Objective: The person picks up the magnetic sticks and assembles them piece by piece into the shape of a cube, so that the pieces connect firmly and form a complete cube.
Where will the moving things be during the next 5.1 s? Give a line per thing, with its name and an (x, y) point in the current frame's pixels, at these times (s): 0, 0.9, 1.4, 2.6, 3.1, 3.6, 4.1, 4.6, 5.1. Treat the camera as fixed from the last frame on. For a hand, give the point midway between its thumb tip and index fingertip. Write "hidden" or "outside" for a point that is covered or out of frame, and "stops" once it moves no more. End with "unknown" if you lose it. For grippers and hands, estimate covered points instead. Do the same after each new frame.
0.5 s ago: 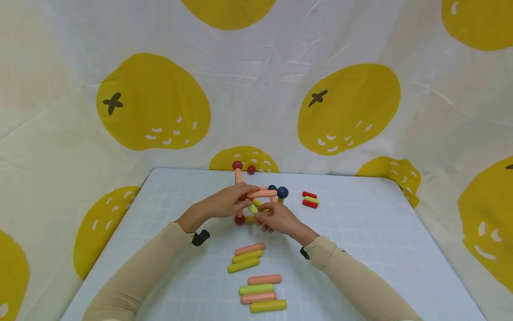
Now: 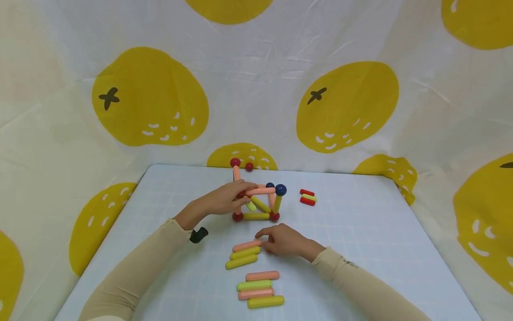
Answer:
long pink magnetic stick: (247, 245) (268, 221) (266, 218) hidden (281, 236) (272, 224) (266, 217) (265, 215) (262, 211)
right hand: (257, 247) (271, 228) (268, 226) (269, 240) (288, 245) (276, 231) (271, 225) (267, 222) (264, 217)

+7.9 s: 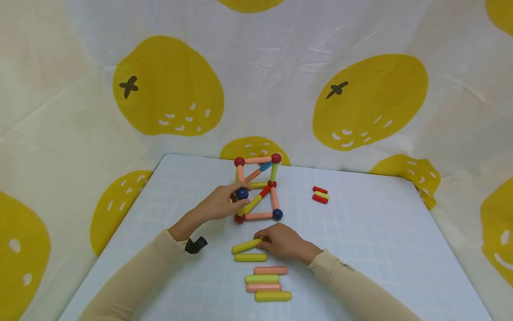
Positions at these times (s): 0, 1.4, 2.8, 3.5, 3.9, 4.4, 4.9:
magnetic stick-and-ball cube frame: (258, 189) (258, 190) (241, 191) (237, 191) (237, 191) (243, 188) (244, 187)
long yellow magnetic stick: (247, 245) (260, 191) (241, 194) (239, 197) (239, 196) (245, 192) (247, 190)
red magnetic ball: hidden hidden hidden hidden hidden (278, 163) (272, 185)
left hand: (249, 198) (249, 198) (230, 201) (228, 204) (228, 204) (235, 200) (236, 197)
right hand: (254, 246) (269, 193) (270, 165) (261, 161) (265, 162) (277, 163) (271, 186)

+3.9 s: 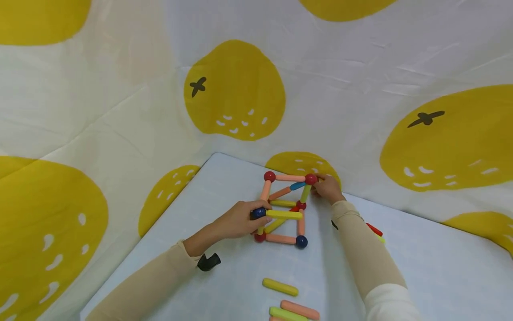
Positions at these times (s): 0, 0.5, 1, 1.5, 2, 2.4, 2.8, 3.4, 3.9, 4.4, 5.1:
long yellow magnetic stick: (284, 214) (291, 211) stops
red magnetic ball: hidden (331, 186) (323, 211) (319, 214) stops
long yellow magnetic stick: (280, 287) (280, 287) (280, 287) (280, 287) (280, 287) (280, 287) (282, 286) (279, 278) (313, 236) (316, 228) (312, 227)
left hand: (271, 220) (278, 217) (280, 215) stops
right hand: (315, 180) (329, 185) (321, 211) (316, 214) (320, 221) (300, 286) (290, 293) (286, 283) (313, 245) (316, 237) (314, 233)

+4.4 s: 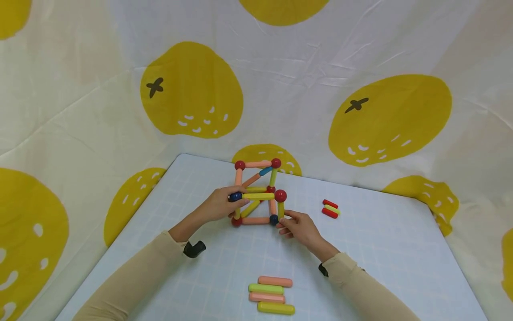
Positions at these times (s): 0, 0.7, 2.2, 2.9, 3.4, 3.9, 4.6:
short red magnetic stick: (329, 213) (329, 213) (312, 218) (276, 227) (253, 209) stops
right hand: (281, 217) (279, 214) (315, 226) (279, 234) (255, 220) (251, 216) (282, 250)

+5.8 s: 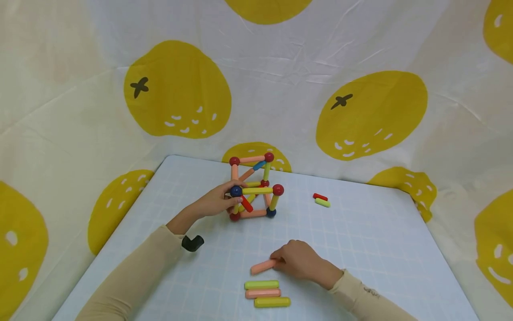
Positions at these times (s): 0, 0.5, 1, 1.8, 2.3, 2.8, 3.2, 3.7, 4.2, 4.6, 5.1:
long pink magnetic stick: (265, 266) (267, 230) (263, 222) (274, 231) (281, 236) (284, 234) (275, 226) (264, 221) (263, 214) (261, 210) (260, 207)
right hand: (270, 269) (270, 240) (265, 233) (273, 240) (282, 238) (291, 239) (281, 235) (268, 231) (265, 222) (262, 217) (265, 215)

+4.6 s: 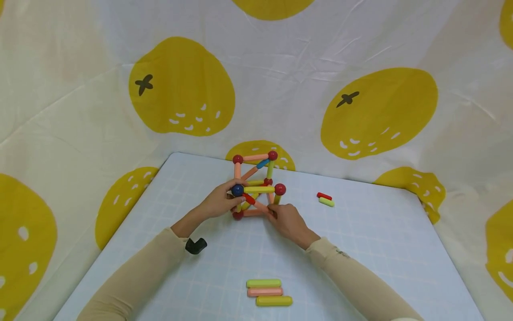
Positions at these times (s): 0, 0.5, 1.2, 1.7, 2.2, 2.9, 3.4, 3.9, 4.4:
magnetic stick-and-ball cube frame: (256, 186) (257, 186) (257, 186) (258, 187) (261, 193) stops
long yellow magnetic stick: (259, 189) (259, 189) (259, 188) (258, 190) (245, 189) (241, 183) stops
red magnetic ball: (280, 189) (280, 188) (279, 187) (280, 190) (258, 203) (245, 201) stops
long yellow magnetic stick: (277, 201) (277, 199) (276, 201) (277, 203) (257, 217) (244, 214) stops
short red magnetic stick: (249, 199) (250, 198) (249, 197) (249, 198) (239, 190) hidden hidden hidden hidden
long pink magnetic stick: (264, 209) (263, 205) (263, 204) (263, 207) (247, 208) hidden hidden hidden hidden
long light green magnetic stick: (264, 284) (264, 284) (264, 284) (264, 284) (264, 284) (264, 284) (264, 284) (264, 284) (252, 279)
left hand: (245, 194) (245, 194) (235, 195) (237, 210) (227, 200) (226, 188) (243, 191) (251, 200) (250, 201)
right hand: (265, 216) (267, 214) (275, 210) (273, 216) (256, 233) (247, 233) (276, 262) (272, 282) (260, 281)

